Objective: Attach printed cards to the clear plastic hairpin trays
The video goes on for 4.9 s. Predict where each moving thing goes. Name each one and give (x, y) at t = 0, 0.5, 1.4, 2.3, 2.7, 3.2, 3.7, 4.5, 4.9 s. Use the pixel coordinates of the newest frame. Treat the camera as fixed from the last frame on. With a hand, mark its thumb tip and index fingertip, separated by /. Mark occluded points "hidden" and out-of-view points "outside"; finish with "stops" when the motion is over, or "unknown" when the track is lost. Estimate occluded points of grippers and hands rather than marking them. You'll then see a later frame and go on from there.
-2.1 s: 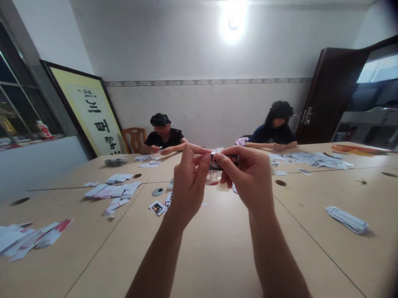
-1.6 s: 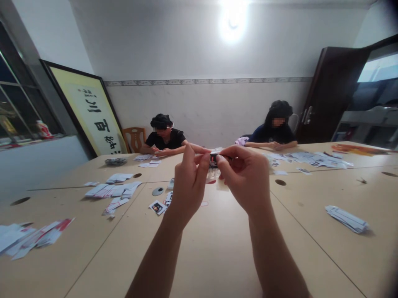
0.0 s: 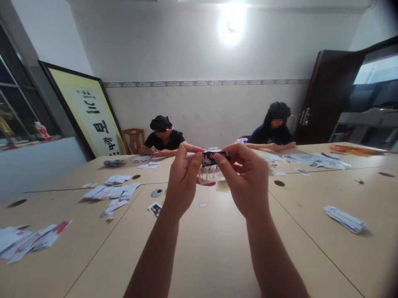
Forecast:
clear plastic hairpin tray with black card: (211, 167) (211, 164) (211, 162) (212, 163) (212, 163) (212, 163) (213, 163) (213, 159) (207, 162)
left hand: (204, 150)/(201, 155) (203, 150)/(200, 154) (199, 152)/(198, 154) (200, 157)/(199, 158) (201, 157)/(199, 158) (201, 157)/(200, 159) (202, 159)/(200, 160) (206, 161)/(204, 158) (195, 153)/(193, 154)
right hand: (217, 157)/(219, 162) (212, 153)/(218, 159) (212, 151)/(219, 160) (212, 151)/(219, 160) (212, 151)/(220, 160) (213, 151)/(220, 160) (214, 152)/(220, 159) (211, 151)/(217, 158) (213, 148)/(221, 152)

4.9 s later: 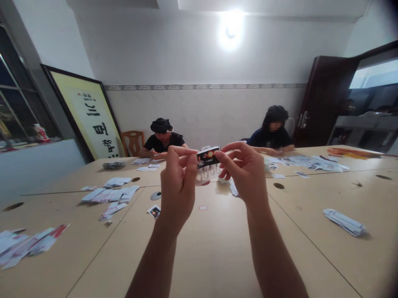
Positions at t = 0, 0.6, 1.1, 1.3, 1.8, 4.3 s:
left hand: (197, 156)/(195, 157) (192, 152)/(190, 156) (191, 150)/(192, 155) (198, 153)/(191, 153) (210, 163)/(201, 152) unknown
right hand: (214, 152)/(221, 155) (218, 152)/(223, 157) (221, 147)/(224, 158) (216, 151)/(221, 156) (222, 159)/(221, 152) (211, 166)/(213, 162)

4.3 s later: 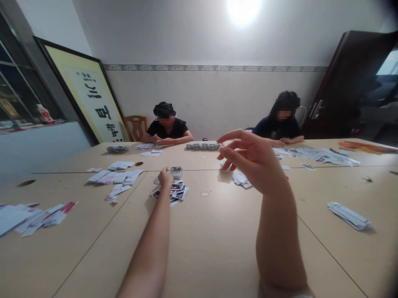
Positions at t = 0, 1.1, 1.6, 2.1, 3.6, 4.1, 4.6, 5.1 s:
black printed sticker card: hidden hidden hidden hidden hidden hidden (182, 186) (200, 145)
right hand: (216, 150)/(218, 147) (211, 155)/(212, 152) (209, 157)/(211, 152) (208, 158)/(210, 153) (179, 180)/(181, 176) (182, 191)/(184, 184) (182, 190)/(184, 184) (208, 149)/(206, 149)

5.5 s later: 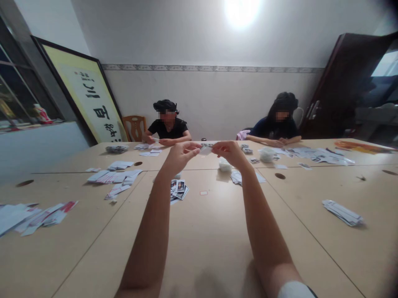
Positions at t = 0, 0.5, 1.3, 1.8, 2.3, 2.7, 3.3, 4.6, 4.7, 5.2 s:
black printed sticker card: (205, 149) (210, 157) (209, 150) (207, 143) (203, 140) (203, 139) (201, 137) (199, 141) stops
left hand: (202, 150)/(203, 149) (209, 158)/(206, 160) (206, 151)/(206, 154) (206, 146)/(205, 149) (203, 144)/(202, 147) (203, 145)/(201, 148) (204, 145)/(201, 149) (204, 148)/(201, 151) stops
right hand: (211, 150)/(210, 152) (212, 152)/(211, 154) (213, 149)/(214, 149) (202, 147)/(205, 155) (209, 148)/(205, 152) (208, 147)/(206, 151) (202, 149)/(203, 153) (202, 151)/(202, 156) stops

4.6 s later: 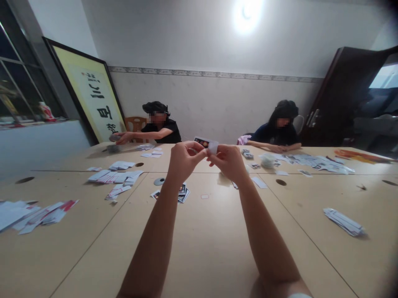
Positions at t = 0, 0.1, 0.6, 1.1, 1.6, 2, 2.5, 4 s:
white sticker backing paper: (213, 147) (212, 147) (213, 148) (214, 148) (213, 149) (213, 149) (214, 148) (211, 160)
left hand: (209, 151)/(205, 154) (209, 151)/(205, 155) (210, 152)/(207, 157) (210, 152)/(206, 156) (209, 152)/(205, 156) (205, 152)/(201, 156) (198, 150)/(194, 154) (196, 151)/(195, 152)
right hand: (207, 154)/(207, 159) (207, 155)/(207, 159) (208, 156)/(208, 161) (210, 156)/(209, 161) (210, 156)/(210, 161) (212, 155)/(211, 161) (214, 155)/(214, 160) (211, 154)/(216, 160)

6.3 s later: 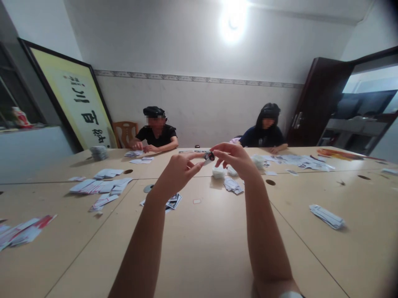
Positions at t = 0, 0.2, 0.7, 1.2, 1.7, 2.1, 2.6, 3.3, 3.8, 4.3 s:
black printed sticker card: (210, 156) (211, 156) (208, 154) (208, 166) (208, 167) (208, 164) (202, 153) (201, 155) (212, 147) (209, 148)
left hand: (206, 162)/(207, 156) (208, 163)/(208, 156) (216, 158)/(213, 152) (206, 160)/(207, 157) (206, 160)/(207, 165) (204, 161)/(206, 155) (198, 155)/(195, 146) (196, 151)/(194, 141) (204, 152)/(200, 147) (210, 155)/(207, 154)
right hand: (211, 153)/(210, 153) (210, 152)/(212, 156) (207, 152)/(210, 156) (204, 166)/(205, 163) (207, 169)/(205, 163) (208, 163)/(210, 161) (204, 156)/(205, 143) (201, 152)/(203, 151) (213, 142)/(214, 144) (211, 143)/(212, 146)

